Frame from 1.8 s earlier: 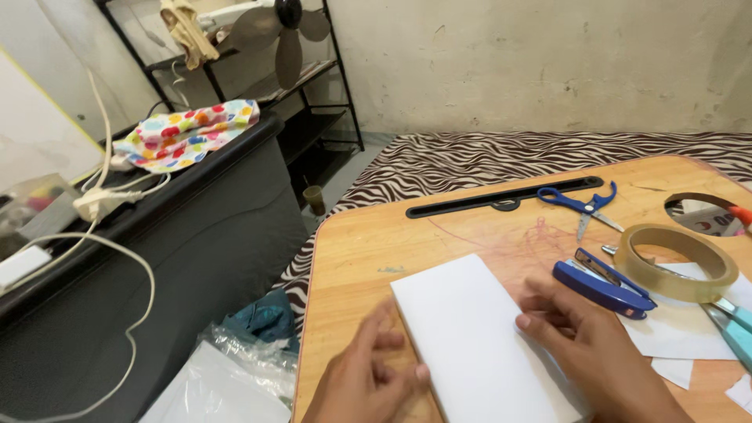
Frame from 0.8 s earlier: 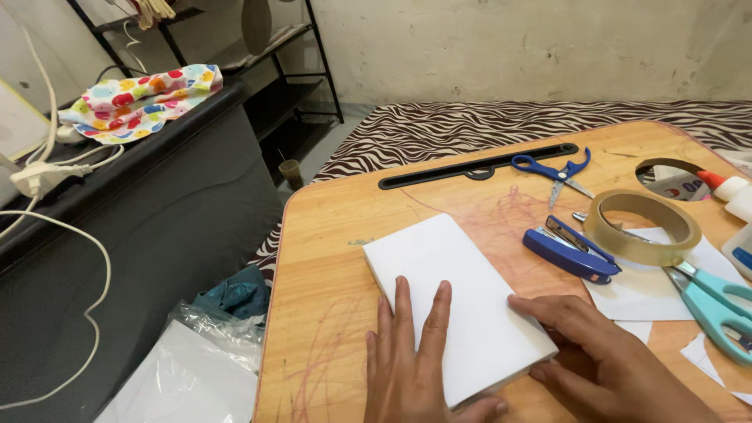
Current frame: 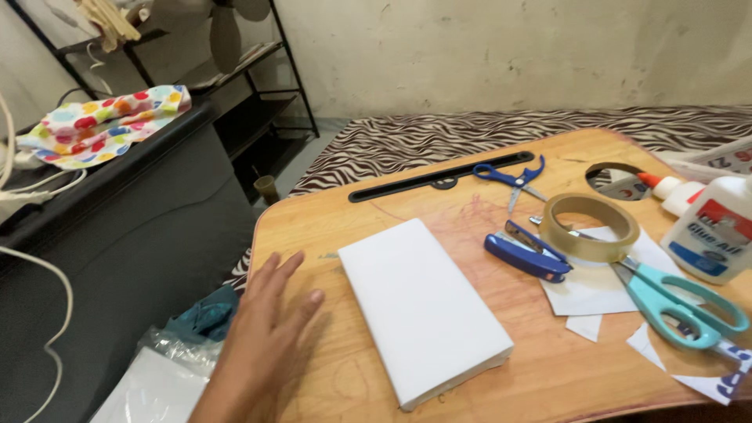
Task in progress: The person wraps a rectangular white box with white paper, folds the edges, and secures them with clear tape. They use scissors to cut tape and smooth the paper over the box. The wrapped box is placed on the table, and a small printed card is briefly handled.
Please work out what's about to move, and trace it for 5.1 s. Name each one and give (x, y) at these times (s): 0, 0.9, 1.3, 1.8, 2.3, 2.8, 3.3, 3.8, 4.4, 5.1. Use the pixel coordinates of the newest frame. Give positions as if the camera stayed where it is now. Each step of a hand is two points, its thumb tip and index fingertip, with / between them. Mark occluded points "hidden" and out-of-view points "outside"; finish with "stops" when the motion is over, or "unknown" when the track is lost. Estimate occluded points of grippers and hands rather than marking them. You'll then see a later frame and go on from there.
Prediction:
blue stapler: (528, 254) (528, 254) (528, 254) (528, 254) (528, 254) (528, 254) (506, 255) (494, 219) (463, 200) (469, 208)
roll of clear tape: (589, 227) (589, 227) (589, 227) (589, 227) (589, 227) (589, 227) (589, 227) (589, 227) (589, 227) (570, 227)
left hand: (324, 292)/(298, 254) (295, 301)/(272, 273) (299, 317)/(273, 290) (365, 306)/(330, 252) (485, 379)/(460, 281) (439, 351)/(447, 295) (445, 259)/(419, 221) (432, 248)/(408, 212) (454, 278)/(431, 232) (471, 302)/(455, 263)
right hand: (668, 316)/(669, 288) (666, 322)/(663, 297) (666, 324)/(663, 299) (670, 308)/(667, 281) (578, 312)/(577, 307) (547, 260)/(552, 252) (511, 280)/(512, 242) (496, 237)/(495, 200) (469, 216)/(462, 191) (554, 240)/(587, 232)

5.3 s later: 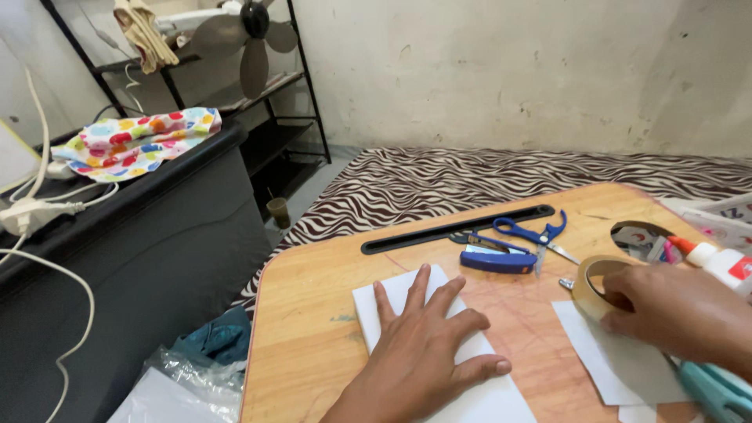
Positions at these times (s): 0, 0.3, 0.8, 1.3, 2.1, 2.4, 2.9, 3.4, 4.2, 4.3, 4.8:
white paper-wrapped box: (441, 355) (424, 349) (410, 334) (433, 356) stops
roll of clear tape: (613, 289) (616, 236) (600, 217) (621, 223) stops
large teal-handled scissors: (705, 382) (705, 382) (705, 382) (683, 347) (708, 317) (677, 300) (647, 302) (645, 295) stops
printed card with white back: (623, 358) (623, 358) (623, 358) (623, 358) (612, 325) (604, 330) (439, 255) (455, 258) (477, 263) (485, 267) (486, 281)
paper scrap with blue print: outside outside outside outside outside outside outside (693, 421) (647, 334) stops
left hand: (504, 373)/(480, 336) (491, 357)/(465, 332) (463, 337)/(446, 314) (534, 364)/(541, 327) (560, 370)/(561, 368) (529, 354)/(531, 343) (392, 254)/(384, 265) (416, 264)/(407, 276) (437, 277)/(429, 287) stops
right hand: (606, 323)/(624, 314) (611, 269)/(629, 263) (604, 253)/(607, 230) (709, 376)/(710, 358) (710, 353)/(706, 306) (683, 333)/(672, 303) (658, 334)/(661, 310) outside/(707, 405) outside/(730, 380) outside/(738, 395) outside

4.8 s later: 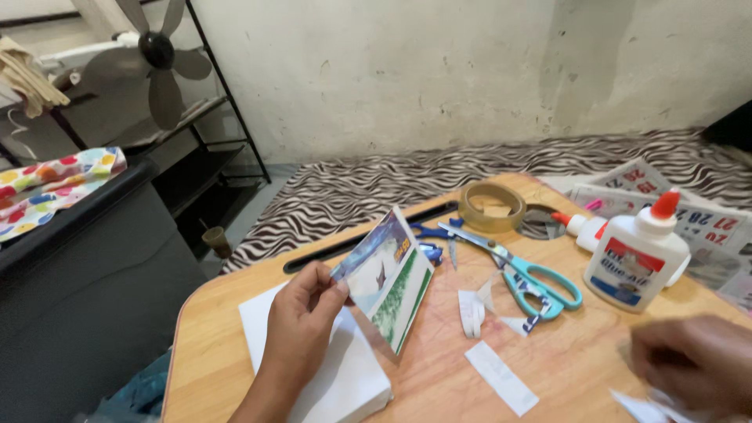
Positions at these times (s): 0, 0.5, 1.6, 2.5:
printed card with white back: (387, 280) (365, 289) (359, 276) (352, 296)
curved white paper scrap: (652, 409) (550, 326) stops
left hand: (342, 287)/(339, 298) (326, 281)/(321, 289) (289, 282)/(319, 271) (307, 279)/(339, 269)
right hand: (640, 378)/(652, 377) (551, 277)/(548, 249) (422, 254)/(431, 235) (391, 332)/(358, 288)

